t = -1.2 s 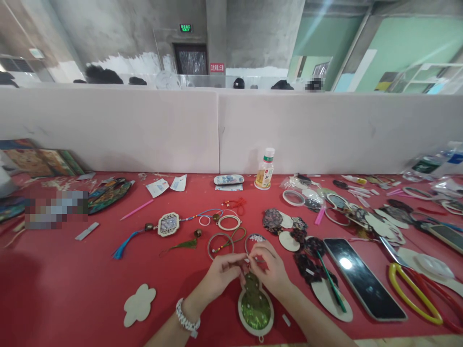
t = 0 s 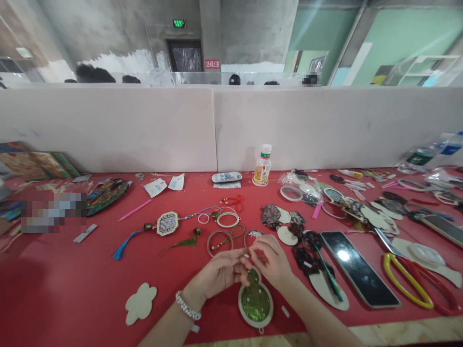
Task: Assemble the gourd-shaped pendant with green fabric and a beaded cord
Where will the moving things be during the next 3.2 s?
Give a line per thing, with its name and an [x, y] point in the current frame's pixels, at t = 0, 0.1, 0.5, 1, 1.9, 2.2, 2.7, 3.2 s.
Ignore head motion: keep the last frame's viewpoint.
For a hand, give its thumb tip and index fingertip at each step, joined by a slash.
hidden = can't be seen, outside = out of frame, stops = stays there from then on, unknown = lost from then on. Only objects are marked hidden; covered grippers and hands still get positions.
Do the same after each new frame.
small strip of white double-sided tape: [247, 254] [246, 256] [246, 262] [253, 270] stops
left hand: [239, 262]/[253, 254] [240, 265]/[253, 253] [242, 264]/[252, 266] [243, 272]/[256, 276] [242, 272]/[254, 273] [243, 270]/[254, 272] [243, 270]/[254, 272] [234, 258]/[240, 264]
right hand: [255, 249]/[252, 252] [258, 248]/[256, 251] [266, 312]/[263, 312] [261, 313]/[257, 312] [264, 311]/[255, 295] [264, 312]/[256, 297] [262, 310]/[256, 296] [263, 298]/[256, 292]

